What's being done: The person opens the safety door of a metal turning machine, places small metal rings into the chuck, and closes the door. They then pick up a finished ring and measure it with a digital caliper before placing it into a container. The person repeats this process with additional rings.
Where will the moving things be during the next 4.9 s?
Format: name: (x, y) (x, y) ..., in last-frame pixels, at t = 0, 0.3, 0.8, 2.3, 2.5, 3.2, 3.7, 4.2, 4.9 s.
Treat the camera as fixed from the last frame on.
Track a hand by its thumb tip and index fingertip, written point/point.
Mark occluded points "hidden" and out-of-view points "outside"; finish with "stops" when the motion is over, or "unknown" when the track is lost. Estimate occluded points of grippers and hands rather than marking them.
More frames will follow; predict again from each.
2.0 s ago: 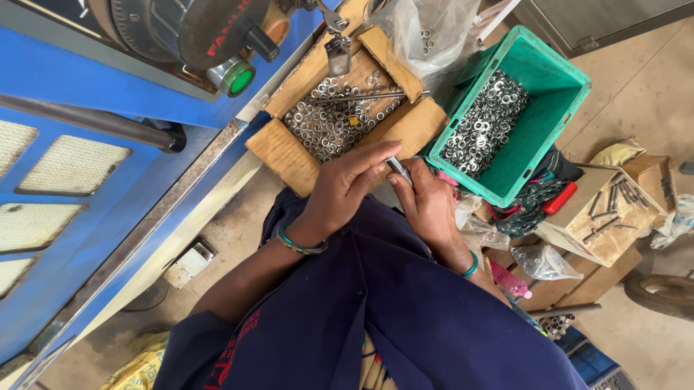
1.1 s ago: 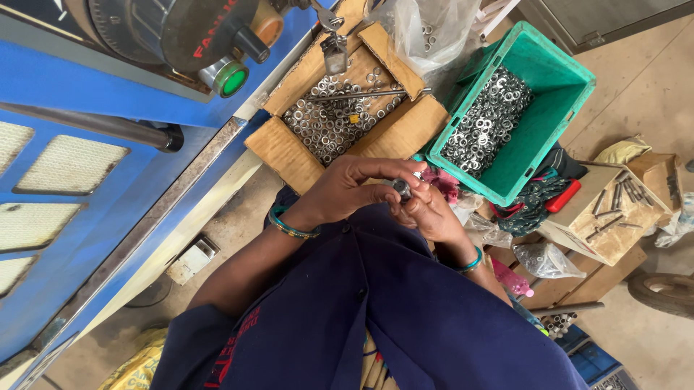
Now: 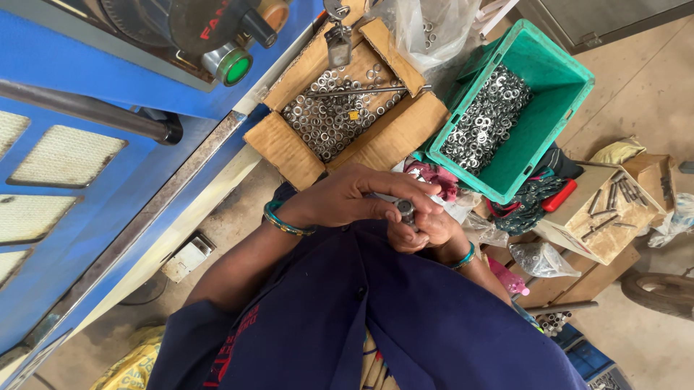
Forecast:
blue sliding safety door: (72, 197) (72, 197) (72, 197) (72, 197) (72, 197) (72, 197) (72, 197) (50, 194) (24, 191)
cylindrical steel plug gauge: (407, 211) (407, 200) (402, 179) (382, 200) (385, 194) (391, 184) hidden hidden (389, 186)
small metal ring: (404, 207) (404, 196) (397, 173) (372, 179) (394, 141) hidden hidden hidden hidden
left hand: (398, 220)/(424, 207) (402, 207)/(422, 198) (400, 188)/(417, 167) (382, 193)/(397, 181) (396, 145)/(409, 141) (385, 117)/(390, 118) (25, 101)/(21, 91) (13, 67)/(31, 69) (48, 78)/outside
right hand: (430, 211)/(407, 233) (429, 209)/(403, 220) (396, 188)/(395, 179) (384, 215)/(377, 201) (384, 195)/(392, 192) (396, 171)/(404, 168) (345, 130)/(342, 126) (335, 116)/(336, 105) (351, 134)/(345, 132)

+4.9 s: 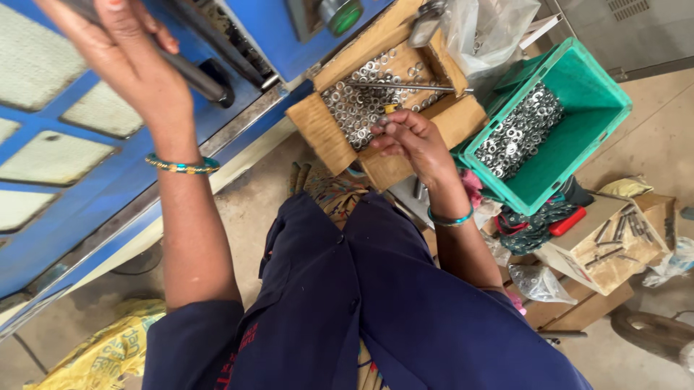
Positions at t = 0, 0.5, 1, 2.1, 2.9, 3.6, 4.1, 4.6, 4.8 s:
blue sliding safety door: (71, 130) outside outside outside outside outside outside stops
small metal ring: (382, 122) (361, 163) (308, 209) (215, 237) hidden hidden hidden outside outside
left hand: (119, 19)/outside (121, 4)/outside (24, 82)/(31, 70) outside outside outside outside outside outside
right hand: (392, 125)/(385, 122) (368, 166)/(359, 154) (317, 209)/(309, 202) (220, 235)/(223, 234) (9, 135)/(21, 133) outside outside outside outside

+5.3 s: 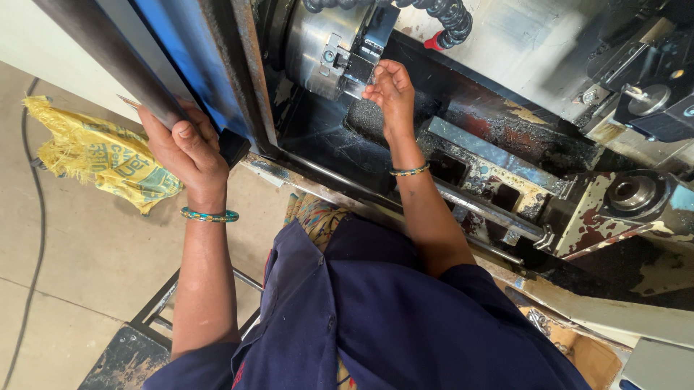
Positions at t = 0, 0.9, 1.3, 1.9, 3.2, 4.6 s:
blue sliding safety door: (179, 60) (172, 59) (170, 59) (170, 64) (138, 40) (145, 35)
left hand: (181, 126)/(184, 105) (179, 131)/(183, 113) (180, 135)/(184, 117) (181, 135)/(185, 115) (173, 144)/(176, 122) (175, 133)/(184, 115)

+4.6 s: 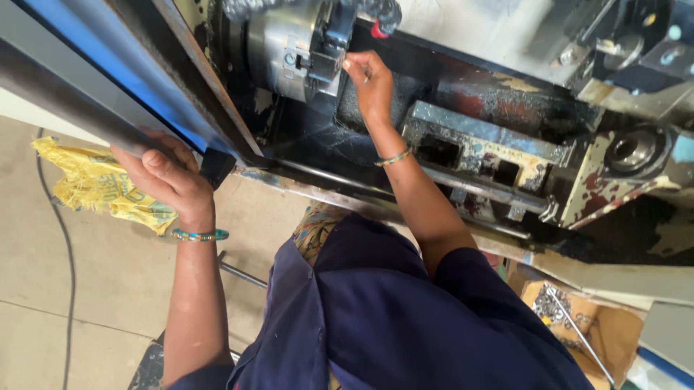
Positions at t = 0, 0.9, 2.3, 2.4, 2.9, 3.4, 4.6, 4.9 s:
blue sliding safety door: (103, 65) (216, 79) (466, 205) (478, 210) (502, 215) (509, 204) (510, 211) (514, 208)
left hand: (146, 155)/(157, 137) (295, 175)/(300, 148) (559, 256)/(558, 235) (570, 258)/(568, 237) (589, 266)/(593, 239) (588, 267)/(592, 243) (577, 274)/(588, 255) (576, 275)/(587, 255)
right hand: (345, 60)/(346, 58) (440, 231)/(437, 221) outside outside (521, 366)/(523, 353) outside outside outside

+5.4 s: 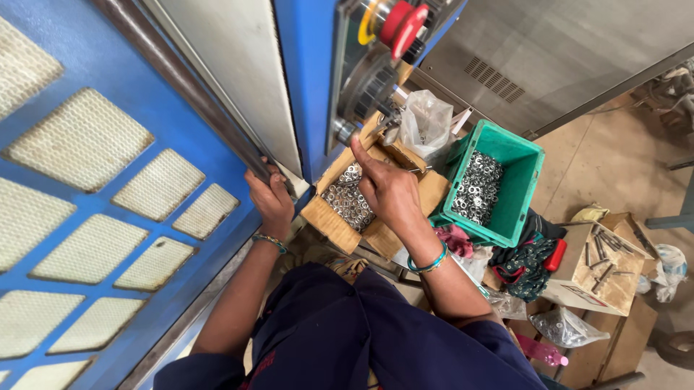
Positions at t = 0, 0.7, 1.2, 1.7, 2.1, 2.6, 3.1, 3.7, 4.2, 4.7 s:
blue sliding safety door: (125, 222) (134, 239) stops
cylindrical steel plug gauge: (417, 246) (417, 246) (417, 246) (417, 246) (417, 246) (417, 246) (417, 246) (417, 246) (431, 260) (451, 280)
small metal ring: hidden (367, 224) (362, 236) (364, 236) (366, 237) (360, 245) (366, 253) (404, 254) (400, 271) (417, 261)
left hand: (274, 170)/(261, 158) (341, 231)/(345, 221) (353, 236)/(362, 234) (346, 230)/(365, 236) (350, 235)/(367, 239) (341, 242)/(357, 243) (348, 248)/(364, 253) (399, 259)/(405, 256) (392, 269)/(399, 272) (408, 257)/(421, 254)
right hand: (365, 176)/(353, 136) (371, 233)/(365, 220) (361, 242)/(364, 228) (360, 247)/(370, 229) (360, 247)/(371, 228) (353, 252)/(363, 236) (361, 258)/(372, 249) (411, 249)/(419, 243) (402, 251)/(407, 248) (445, 290)/(448, 281)

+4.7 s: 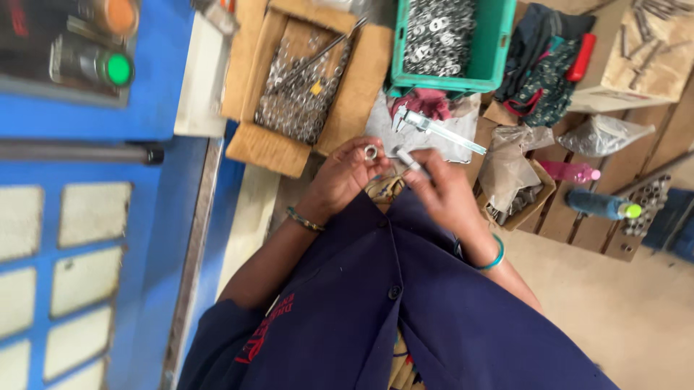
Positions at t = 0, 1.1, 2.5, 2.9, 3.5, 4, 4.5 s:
cylindrical steel plug gauge: (410, 161) (379, 162) (388, 161) (384, 171) (390, 169) (384, 186) (389, 173)
small metal ring: (371, 153) (371, 149) (376, 151) (378, 164) (382, 162) (378, 181) (378, 166)
left hand: (357, 153)/(375, 142) (363, 154)/(381, 141) (376, 157)/(392, 144) (375, 169)/(402, 157) (381, 168)/(398, 158) (374, 186)/(408, 183) (378, 174)/(399, 171)
right hand: (409, 174)/(412, 161) (377, 174)/(382, 158) (382, 173)/(389, 155) (395, 182)/(380, 190) (383, 180)/(392, 158) (404, 194)/(384, 210) (385, 186)/(385, 167)

